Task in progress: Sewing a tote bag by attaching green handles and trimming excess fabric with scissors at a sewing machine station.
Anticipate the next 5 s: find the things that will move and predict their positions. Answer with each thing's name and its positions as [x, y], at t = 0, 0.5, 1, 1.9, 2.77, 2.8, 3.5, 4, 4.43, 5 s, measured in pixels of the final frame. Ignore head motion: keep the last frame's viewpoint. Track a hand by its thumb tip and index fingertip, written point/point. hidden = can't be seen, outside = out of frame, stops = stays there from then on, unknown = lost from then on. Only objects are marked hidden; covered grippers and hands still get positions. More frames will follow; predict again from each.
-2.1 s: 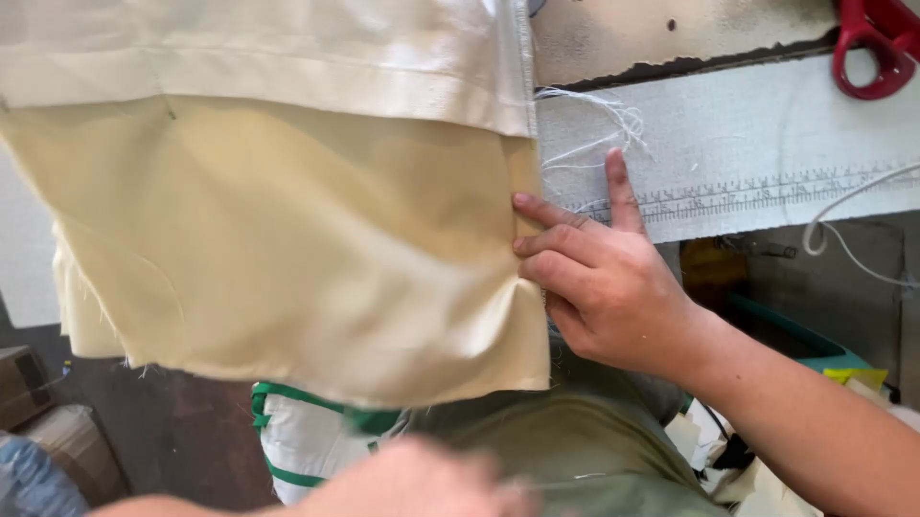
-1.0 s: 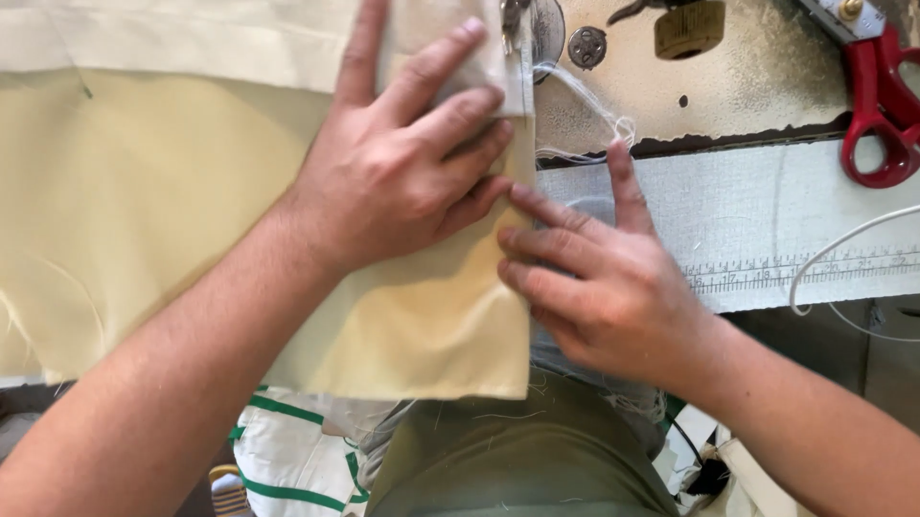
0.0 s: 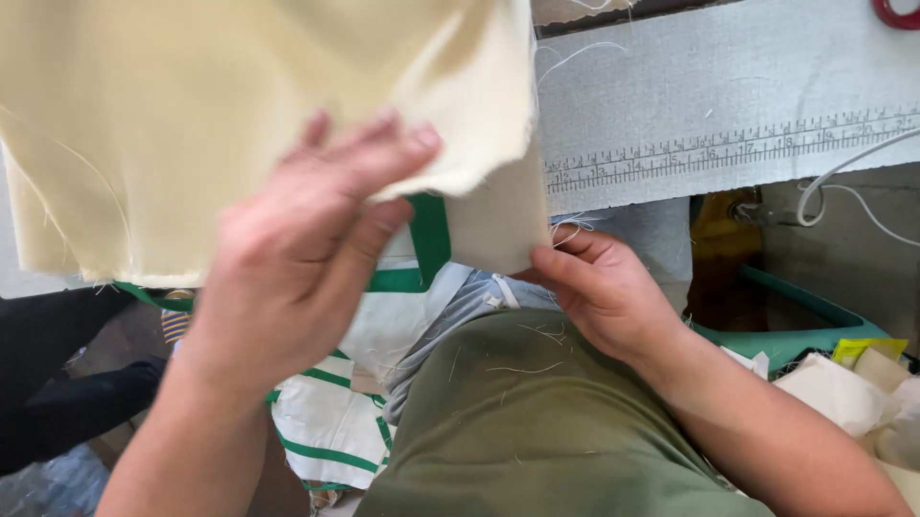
cream tote bag with green handles: [266, 86] [279, 94] [254, 12] [263, 52] [233, 17] [237, 20] [239, 16] outside outside outside
left hand: [396, 206]/[423, 156] [479, 250]/[492, 227] [301, 83]/[298, 54] [509, 198]/[457, 98] [507, 212]/[493, 218] [508, 214]/[494, 217] [532, 79]/outside [523, 69]/outside [510, 11]/outside [492, 154]/[491, 152]
right hand: [539, 255]/[521, 242] [523, 256]/[514, 243] [515, 254]/[536, 269] [525, 254]/[525, 261] [510, 206]/[537, 174] [514, 208]/[531, 171] [521, 198]/[551, 175] [523, 173]/[549, 150] [510, 141]/[534, 96] [531, 233]/[533, 195]

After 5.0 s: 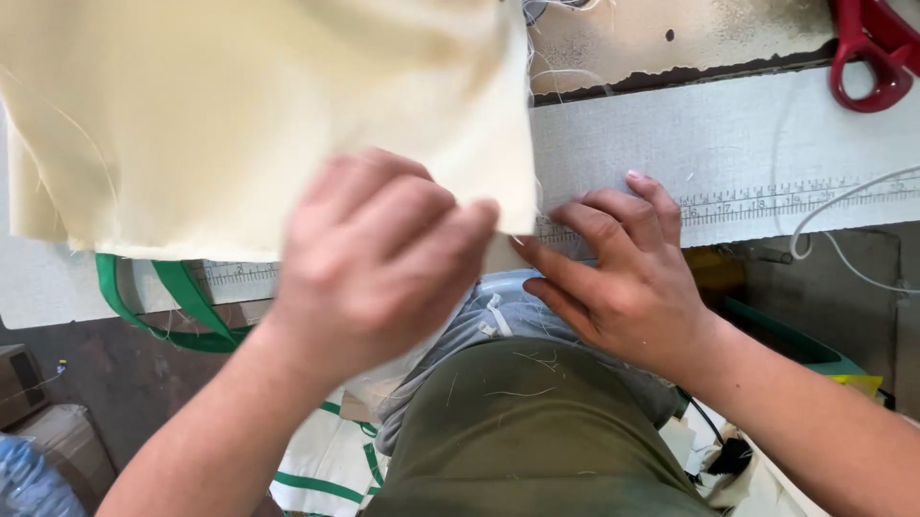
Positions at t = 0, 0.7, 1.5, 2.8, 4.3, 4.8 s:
cream tote bag with green handles: [266, 79] [278, 67] [277, 65] [260, 24] outside outside
left hand: [489, 217]/[488, 214] [509, 272]/[491, 225] [499, 246]/[489, 249] [524, 160]/[505, 72] [487, 82]/[483, 78] [496, 81]/[486, 67]
right hand: [522, 279]/[525, 245] [539, 265]/[536, 250] [536, 267]/[548, 249] [528, 281]/[544, 255] [507, 183]/[529, 146] [508, 189]/[523, 152]

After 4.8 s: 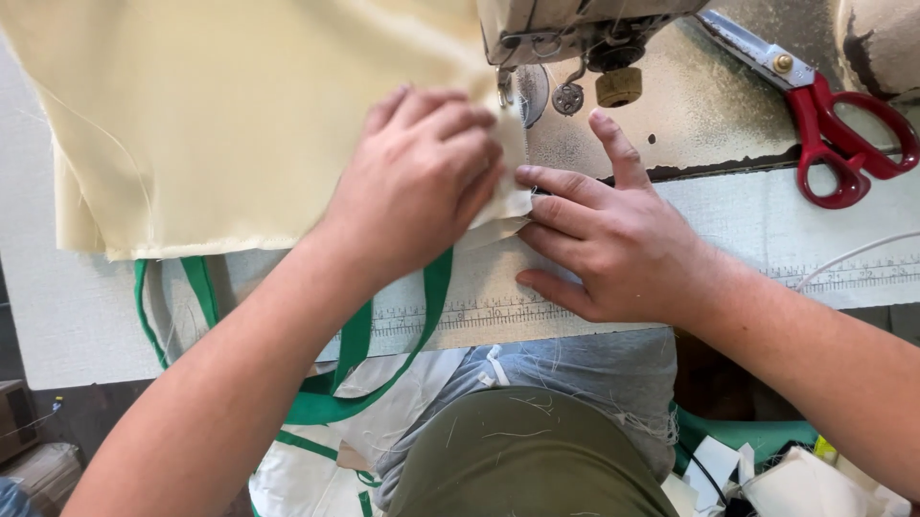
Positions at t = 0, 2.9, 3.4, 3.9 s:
cream tote bag with green handles: [266, 86] outside outside [25, 121]
left hand: [503, 175]/[495, 161] [464, 36]/outside [432, 8]/outside [268, 320]/[230, 218]

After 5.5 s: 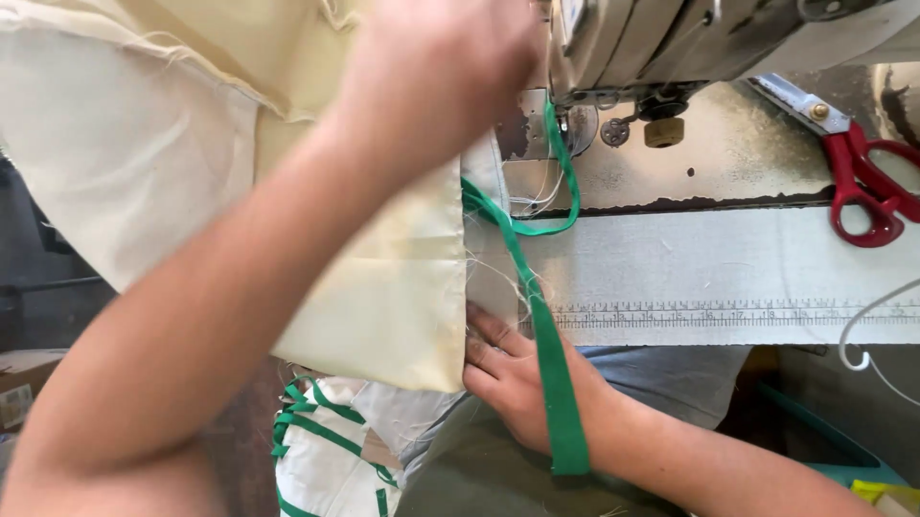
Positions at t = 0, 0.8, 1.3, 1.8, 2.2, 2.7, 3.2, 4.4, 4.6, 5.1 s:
cream tote bag with green handles: [244, 165] [228, 209] [213, 224] [235, 236] [251, 252] [255, 251] [288, 287] [303, 292] [279, 294] [254, 280]
red-handled scissors: [841, 141] [841, 141] [841, 141] [841, 141] [841, 141] [819, 180] [616, 442] [544, 381] [550, 385] [550, 409]
right hand: [488, 380]/[451, 357] [484, 375]/[466, 354] [447, 362]/[437, 337] [512, 361]/[496, 353] [849, 221]/[875, 172] [854, 265]/[850, 226] [650, 514]/[638, 496] [536, 450]/[564, 445] [551, 450]/[580, 456] [558, 468]/[591, 475]

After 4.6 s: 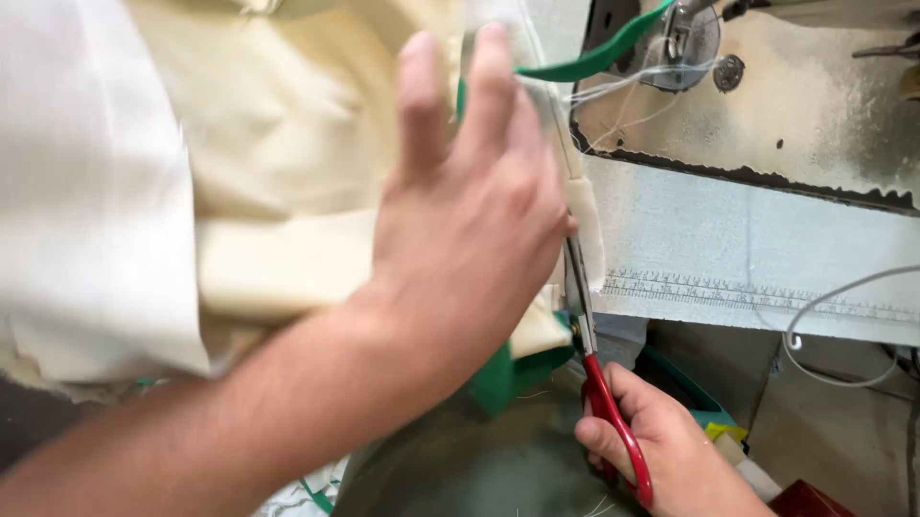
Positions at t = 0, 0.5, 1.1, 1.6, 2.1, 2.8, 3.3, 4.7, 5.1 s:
cream tote bag with green handles: [244, 187] [210, 155] [244, 182] [242, 178] [247, 165] [245, 169] [245, 162] [191, 144] [223, 113]
red-handled scissors: [589, 353] [584, 379] [571, 366] [565, 355] [561, 308] [554, 296] [546, 267] [633, 293] [885, 206]
narrow cream fabric strip: hidden hidden [581, 258] [581, 258] [581, 258] [581, 258] [581, 258] [599, 140] [752, 71]
left hand: [554, 228]/[501, 137] [515, 296]/[536, 66] [520, 313]/[515, 93] [519, 314]/[514, 86] [522, 309]/[509, 89] [523, 301]/[489, 78] [514, 303]/[488, 81] [523, 286]/[492, 47] [558, 177]/outside
right hand: [578, 422]/[594, 426] [580, 441]/[600, 444] [555, 442]/[565, 422] [557, 430]/[571, 429] [549, 383]/[546, 359] [539, 373]/[546, 363] [529, 339]/[552, 358] [640, 356]/[648, 361] [840, 282]/[881, 256]

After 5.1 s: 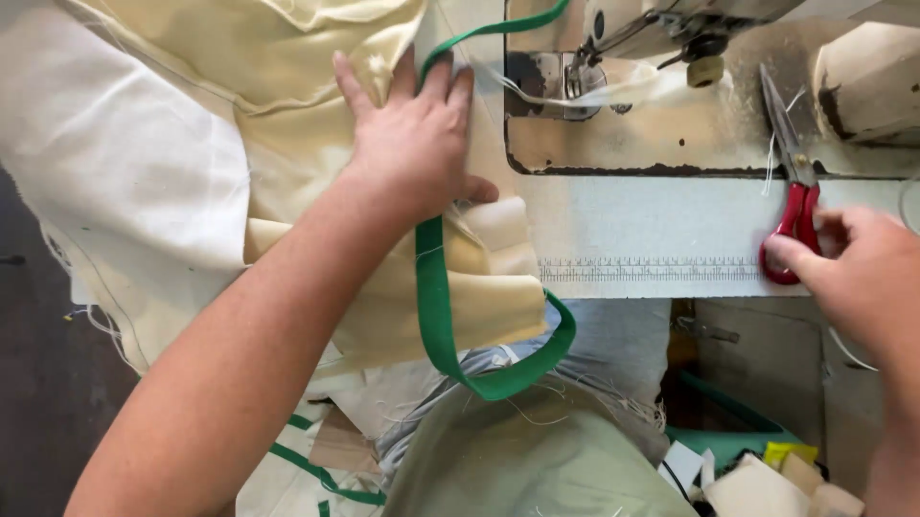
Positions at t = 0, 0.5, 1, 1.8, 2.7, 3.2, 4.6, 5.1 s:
cream tote bag with green handles: [266, 187] [309, 160] [322, 151] [340, 154] [339, 210] [331, 217] [357, 174] [308, 201]
red-handled scissors: [798, 175] [794, 156] [794, 156] [794, 156] [761, 217] [597, 317] [628, 342] [579, 316]
narrow cream fabric strip: [611, 95] [615, 116] [591, 88] [604, 95] [618, 123] stops
left hand: [501, 193]/[468, 69] [532, 221]/[523, 62] [561, 168]/[531, 64] [582, 190]/[544, 69] [560, 256]/[515, 108] [523, 245]/[515, 128] [571, 191]/[554, 154] [494, 180]/[497, 139]
right hand: [772, 241]/[803, 213] [583, 120]/[590, 126] [614, 125]/[638, 89] [630, 83]/[635, 105] [772, 287]/[766, 278] [613, 369]/[603, 377] [642, 393]/[656, 410] [599, 366]/[599, 387]

